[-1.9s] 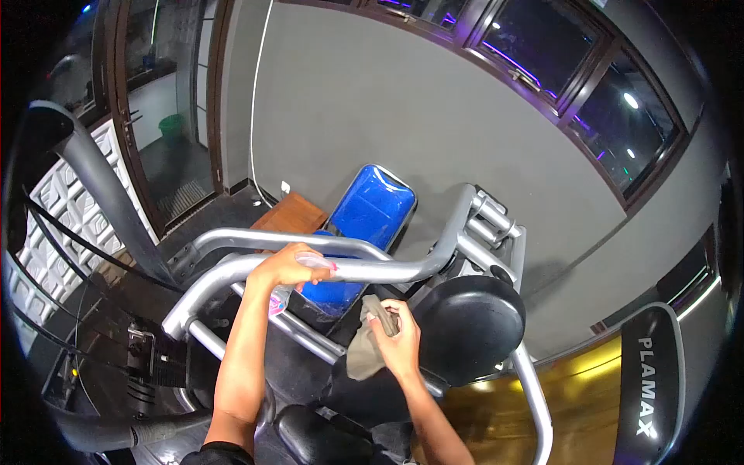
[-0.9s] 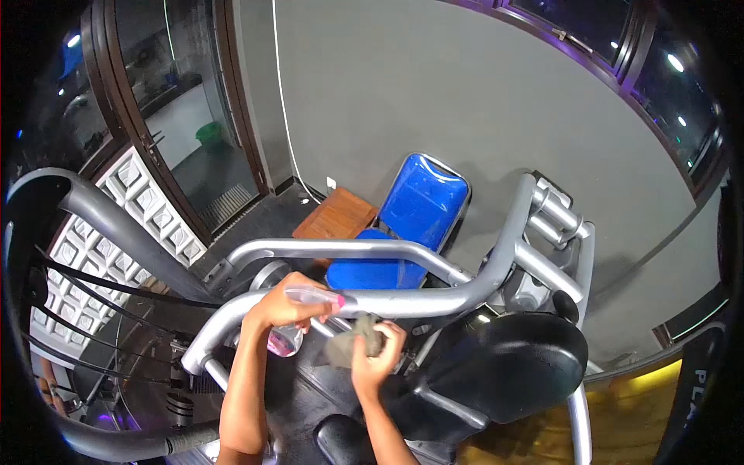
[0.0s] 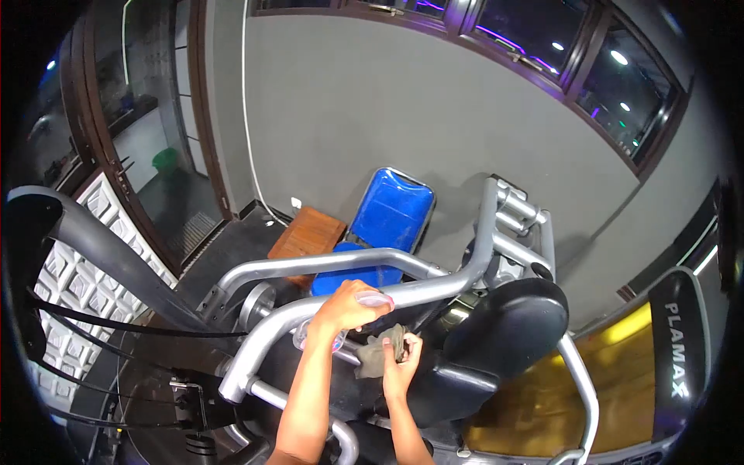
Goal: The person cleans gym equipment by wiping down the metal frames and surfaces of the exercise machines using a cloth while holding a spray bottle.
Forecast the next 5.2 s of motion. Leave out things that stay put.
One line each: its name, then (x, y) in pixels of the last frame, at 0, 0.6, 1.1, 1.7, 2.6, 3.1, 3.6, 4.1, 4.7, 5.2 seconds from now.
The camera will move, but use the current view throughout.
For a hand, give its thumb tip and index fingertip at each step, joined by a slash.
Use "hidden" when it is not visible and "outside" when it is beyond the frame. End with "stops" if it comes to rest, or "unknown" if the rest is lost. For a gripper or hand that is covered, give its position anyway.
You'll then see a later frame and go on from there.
clear spray bottle with pink nozzle: (346, 319) (339, 332) (253, 370) (258, 297) (279, 301) (279, 298) (268, 313) (267, 306) stops
olive-grey cleaning cloth: (380, 351) (405, 402) (410, 429) (407, 342) (395, 315) (355, 331) (348, 315) (386, 302) (371, 288) (319, 322)
left hand: (391, 304)/(384, 305) (398, 321)/(383, 319) (307, 362)/(295, 352) (291, 298)/(285, 298) (304, 302)/(299, 289) (303, 303)/(294, 291) (290, 313)/(285, 304) (288, 307)/(284, 296) stops
right hand: (385, 338)/(401, 335) (414, 387)/(428, 380) (426, 413)/(439, 405) (414, 330)/(428, 317) (394, 322)/(403, 305) (359, 325)/(361, 298) (341, 294)/(342, 282) (368, 287)/(375, 281) (363, 290)/(369, 281) (323, 335)/(316, 305)

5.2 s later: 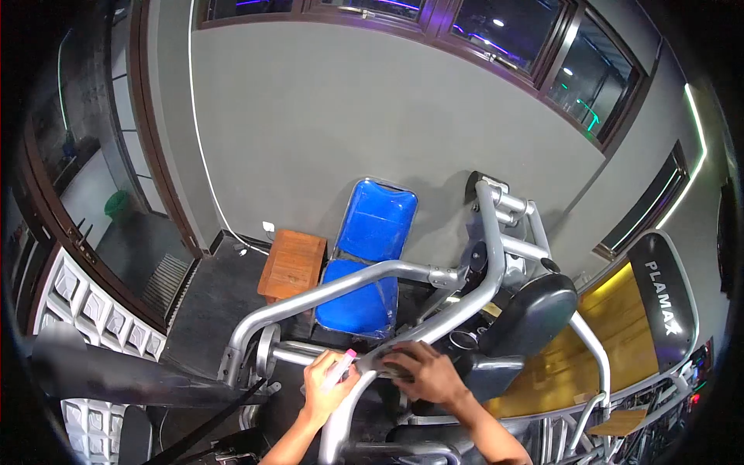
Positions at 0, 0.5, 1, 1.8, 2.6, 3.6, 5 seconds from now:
clear spray bottle with pink nozzle: (336, 372) (336, 370) (326, 378) (320, 442) (313, 440) (311, 437) outside
olive-grey cleaning cloth: (393, 370) (387, 371) (435, 353) (414, 365) (391, 374) (351, 380) (331, 454)
left hand: (354, 365)/(350, 357) (353, 362)/(348, 358) (336, 373)/(335, 368) (336, 442)/(323, 422) (329, 439)/(319, 425) (323, 434)/(313, 419) (315, 462)/(311, 455)
right hand: (398, 379)/(387, 356) (388, 381)/(378, 361) (424, 363)/(434, 347) (413, 357)/(427, 347) (384, 381)/(385, 363) (338, 384)/(328, 372) (329, 445)/(317, 439)

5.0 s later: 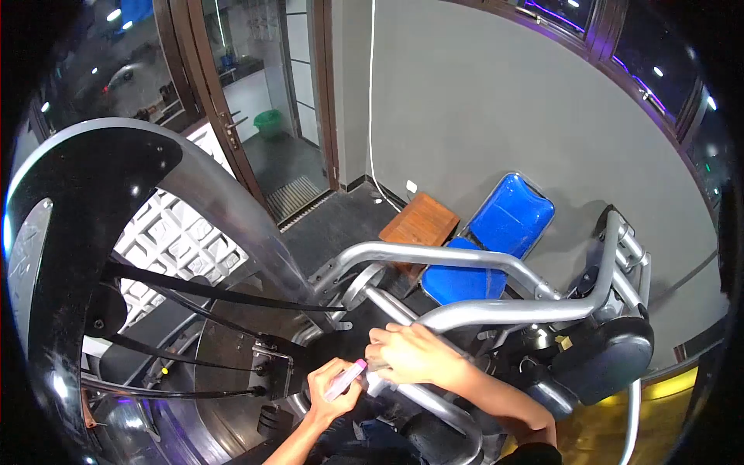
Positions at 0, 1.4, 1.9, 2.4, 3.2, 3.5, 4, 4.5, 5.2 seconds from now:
clear spray bottle with pink nozzle: (343, 381) (341, 397) (341, 398) (338, 401) (311, 414) (310, 416) (307, 415) (308, 421) (315, 422)
olive-grey cleaning cloth: (377, 374) (426, 356) (415, 386) (410, 350) (386, 364) (414, 348) (376, 382) (394, 354) (361, 381)
left hand: (356, 376)/(357, 368) (372, 388)/(352, 382) (370, 388)/(349, 381) (365, 391)/(351, 381) (333, 404)/(329, 402) (332, 407)/(328, 405) (330, 405)/(327, 403) (330, 409)/(327, 408) (331, 413)/(330, 414)
right hand: (381, 365)/(376, 353) (426, 360)/(425, 349) (410, 385)/(411, 363) (413, 354)/(405, 343) (364, 361)/(361, 351) (387, 338)/(387, 320) (389, 390)/(371, 377) (403, 357)/(387, 345) (375, 391)/(361, 379)

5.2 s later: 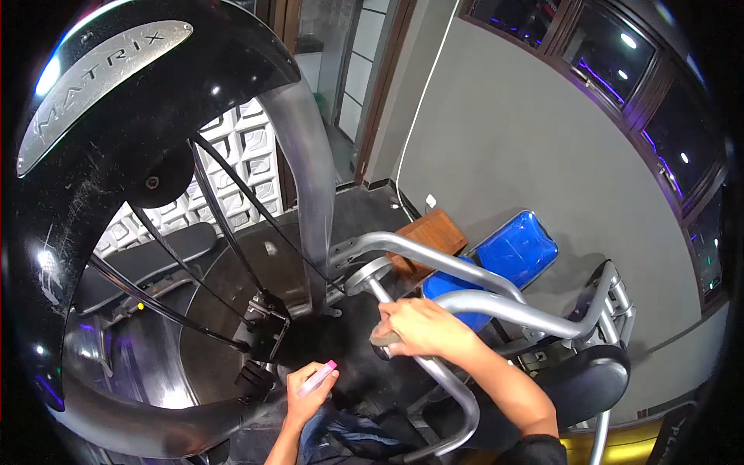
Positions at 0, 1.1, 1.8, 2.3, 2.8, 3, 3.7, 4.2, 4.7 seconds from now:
clear spray bottle with pink nozzle: (316, 378) (287, 382) (274, 372) (280, 376) (284, 377) (290, 379) (322, 378) (359, 363) (361, 363)
olive-grey cleaning cloth: (384, 337) (364, 373) (353, 366) (385, 384) (373, 379) (375, 397) (439, 367) (467, 375) (429, 381)
left hand: (337, 371)/(334, 373) (312, 383)/(307, 384) (299, 368)/(297, 371) (304, 373)/(302, 374) (309, 373)/(304, 375) (315, 377)/(310, 377) (351, 370)/(346, 368) (387, 343)/(387, 344) (387, 347)/(385, 351)
right hand: (395, 349)/(383, 335) (390, 361)/(399, 352) (374, 357)/(367, 340) (386, 378)/(403, 367) (369, 377)/(382, 363) (377, 393)/(393, 379) (427, 347)/(422, 331) (456, 372)/(448, 357) (438, 387)/(436, 377)

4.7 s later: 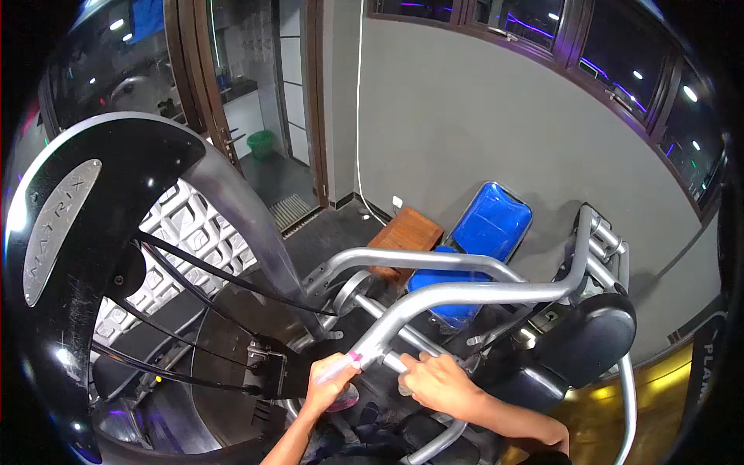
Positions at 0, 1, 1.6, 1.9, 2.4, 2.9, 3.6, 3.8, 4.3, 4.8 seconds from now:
clear spray bottle with pink nozzle: (338, 381) (345, 381) (346, 380) (347, 381) (347, 383) (344, 384) (347, 385) (351, 387) (384, 387) (384, 390)
olive-grey cleaning cloth: (407, 384) (421, 358) (402, 363) (442, 382) (403, 363) (453, 385) (437, 400) (428, 375) (479, 416) (465, 385)
left hand: (357, 362)/(358, 366) (370, 362)/(369, 365) (365, 362)/(364, 364) (366, 364)/(367, 365) (366, 367)/(367, 365) (367, 368)/(367, 366) (367, 362)/(368, 365) (372, 365)/(373, 368) (415, 378)/(418, 368) (412, 382)/(414, 375)
right hand: (417, 387)/(412, 378) (407, 353)/(399, 342) (397, 350)/(389, 344) (433, 372)/(426, 361) (406, 371)/(395, 356) (401, 385)/(401, 379) (441, 410)/(435, 393) (423, 377)/(424, 360) (468, 402)/(470, 386) (449, 372)/(444, 363)

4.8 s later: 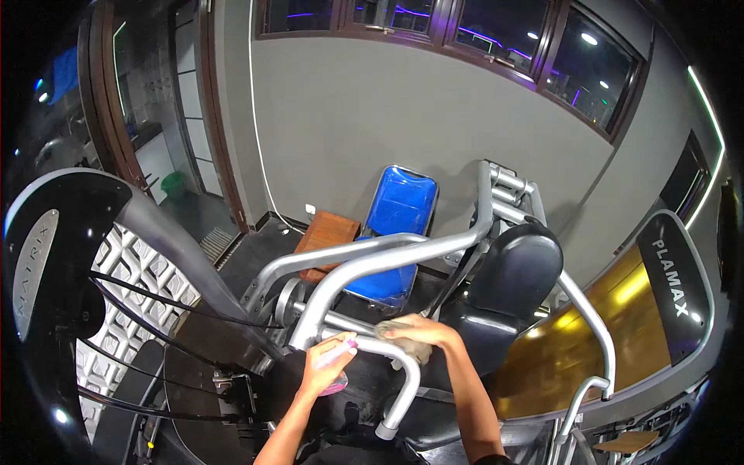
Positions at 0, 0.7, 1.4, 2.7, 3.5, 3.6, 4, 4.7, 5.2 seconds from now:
clear spray bottle with pink nozzle: (332, 365) (333, 360) (329, 365) (354, 419) (366, 447) (367, 448) (373, 450) (367, 448) (360, 446)
olive-grey cleaning cloth: (407, 342) (380, 344) (383, 369) (425, 394) (421, 381) (410, 378) (397, 406) (408, 426) (403, 436)
left hand: (354, 350)/(354, 344) (356, 340)/(354, 338) (354, 345)/(355, 339) (376, 411)/(369, 412) (386, 435)/(371, 433) (385, 435)/(371, 431) (385, 436)/(374, 433) (387, 435)/(372, 434) (380, 435)/(370, 438)
right hand: (385, 333)/(381, 329) (381, 350)/(381, 333) (392, 365)/(395, 364) (429, 377)/(431, 366) (428, 382)/(414, 373) (412, 381)/(396, 371) (376, 421)/(373, 405) (409, 435)/(395, 424) (403, 413)/(393, 407)

